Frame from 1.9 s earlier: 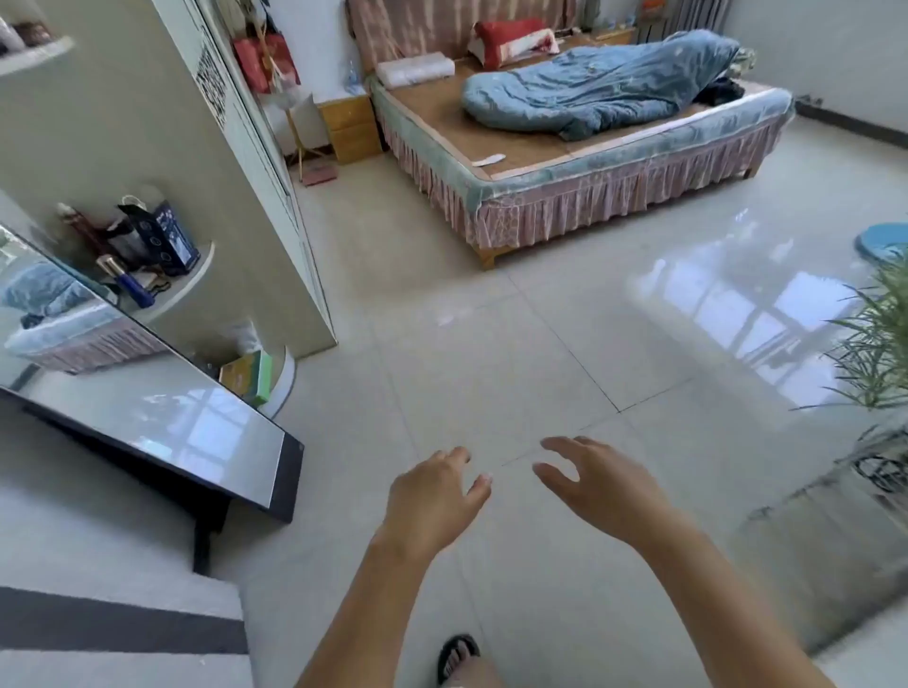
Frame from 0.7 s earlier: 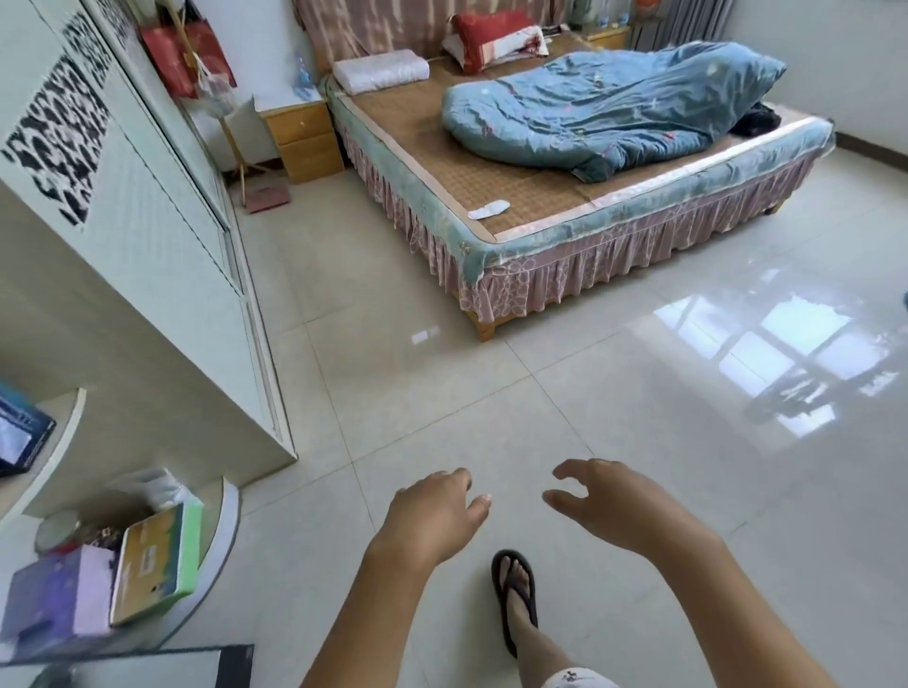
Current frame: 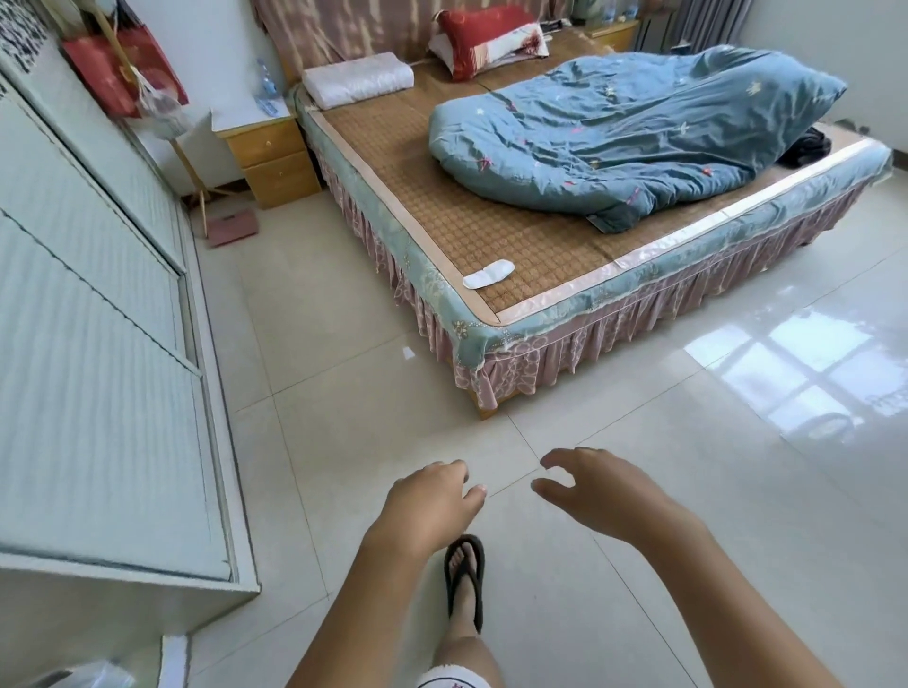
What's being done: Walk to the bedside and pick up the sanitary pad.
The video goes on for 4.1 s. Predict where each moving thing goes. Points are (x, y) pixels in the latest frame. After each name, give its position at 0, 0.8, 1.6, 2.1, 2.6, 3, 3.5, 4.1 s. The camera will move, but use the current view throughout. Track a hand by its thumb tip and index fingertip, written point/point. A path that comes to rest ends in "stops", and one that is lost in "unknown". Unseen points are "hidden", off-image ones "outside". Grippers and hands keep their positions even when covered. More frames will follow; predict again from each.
white sanitary pad with floral backing: (488, 274) (488, 274) (488, 274) (493, 276) (498, 276) (499, 281) (459, 223) (311, 178)
left hand: (479, 464)/(462, 466) (492, 242)/(483, 253) (489, 257)/(484, 258) (492, 281)/(479, 269) (493, 276)/(481, 278) (497, 284)/(490, 284) (463, 220)/(455, 218) (308, 173)/(307, 170)
right hand: (528, 461)/(533, 440) (532, 226)/(534, 232) (508, 237)/(508, 242) (506, 262)/(506, 266) (509, 238)/(507, 243) (512, 251)/(511, 256) (484, 205)/(480, 210) (349, 173)/(347, 179)

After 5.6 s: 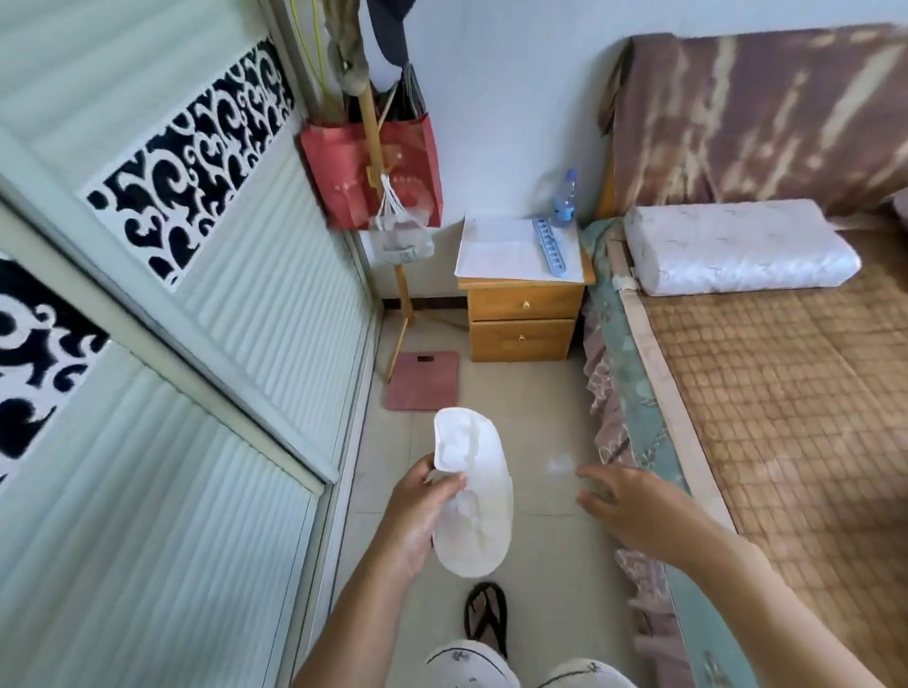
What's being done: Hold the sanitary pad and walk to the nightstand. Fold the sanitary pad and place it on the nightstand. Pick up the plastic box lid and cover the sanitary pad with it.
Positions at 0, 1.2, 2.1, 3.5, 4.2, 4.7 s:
white sanitary pad with floral backing: (472, 491) (503, 192) (512, 216) (509, 257) stops
clear plastic box with hinged lid: (497, 231) (497, 231) (497, 231) (497, 231) (497, 231) (509, 193)
left hand: (464, 466)/(469, 447) (498, 185)/(499, 182) (496, 217)/(493, 222) (498, 248)/(499, 251) (496, 232)/(485, 215) (505, 178)/(499, 188)
right hand: (573, 477)/(569, 456) (538, 177)/(537, 183) (528, 202)/(532, 204) (519, 256)/(519, 258) (511, 237)/(507, 217) (513, 193)/(507, 187)

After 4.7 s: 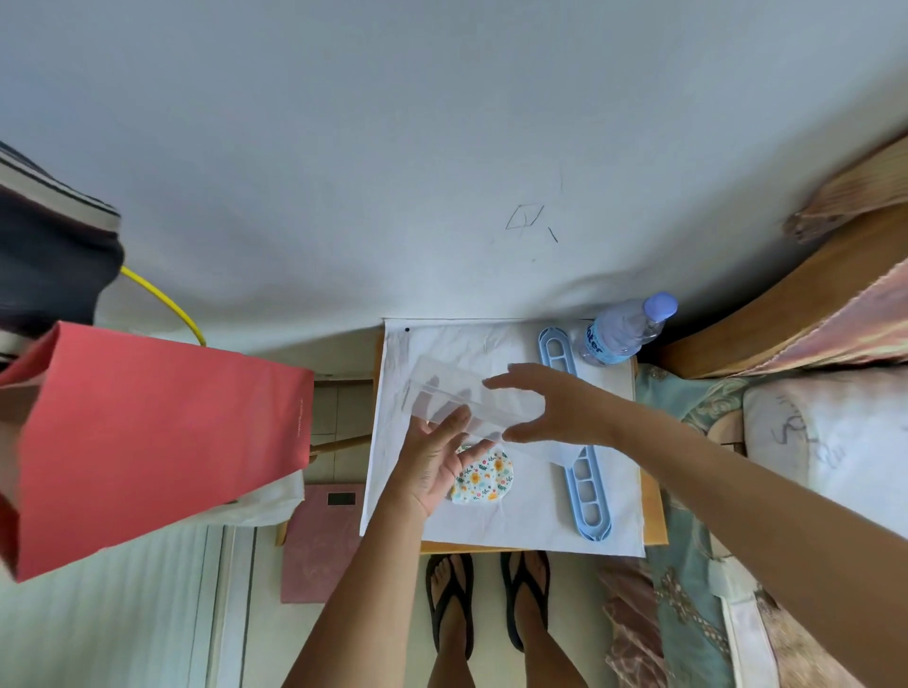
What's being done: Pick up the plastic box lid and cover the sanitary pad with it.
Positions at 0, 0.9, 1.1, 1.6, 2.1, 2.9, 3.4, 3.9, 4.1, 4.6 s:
white sanitary pad with floral backing: (482, 477) (482, 477) (482, 477) (482, 477) (482, 477) (481, 473) (487, 485) (480, 408) (481, 411) (478, 417)
clear plastic box with hinged lid: (490, 410) (465, 417) (480, 433) (483, 398) (476, 389) stops
left hand: (478, 421)/(461, 379) (461, 439)/(441, 391) (458, 450)/(440, 396) (412, 435)/(404, 422) (423, 430)/(418, 436) (460, 463)/(448, 462) (472, 475)/(464, 470) (467, 403)/(450, 387) (464, 407)/(456, 400) (456, 406)/(456, 409)
right hand: (500, 435)/(482, 380) (490, 426)/(482, 390) (491, 392)/(480, 358) (500, 351)/(490, 333) (480, 341)/(475, 335) (504, 457)/(512, 448) (506, 477)/(506, 478) (504, 400)/(509, 393) (501, 402)/(506, 396) (508, 406)/(498, 409)

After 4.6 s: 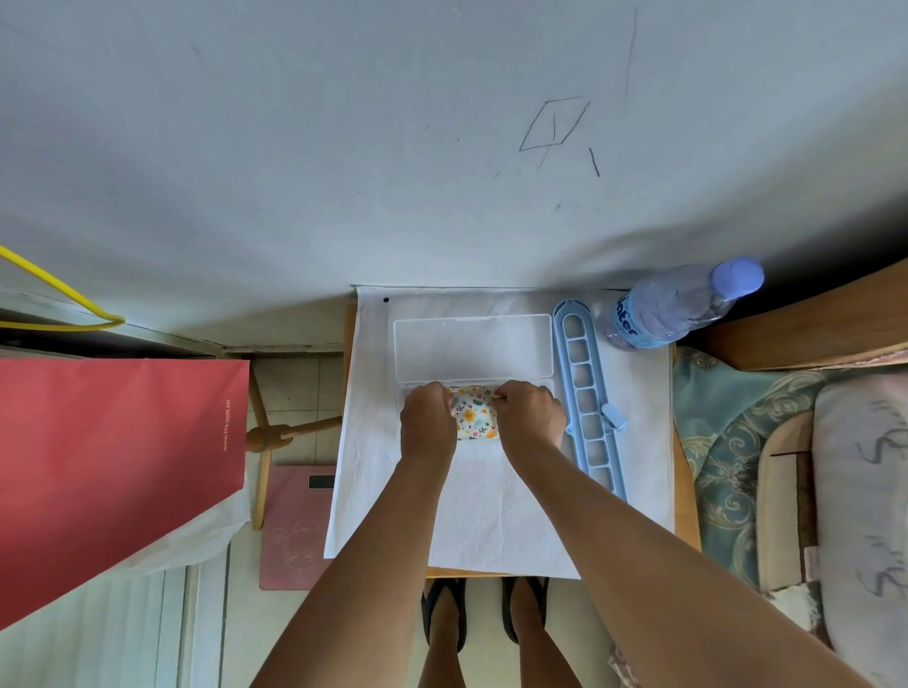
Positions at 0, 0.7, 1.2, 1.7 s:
clear plastic box with hinged lid: (474, 376) (473, 377) (470, 407) (475, 409)
left hand: (446, 399)/(446, 401) (426, 359)/(376, 333) (428, 421)/(403, 388) (454, 530)/(456, 452)
right hand: (511, 399)/(498, 401) (529, 343)/(557, 326) (542, 394)/(540, 387) (499, 495)/(493, 430)

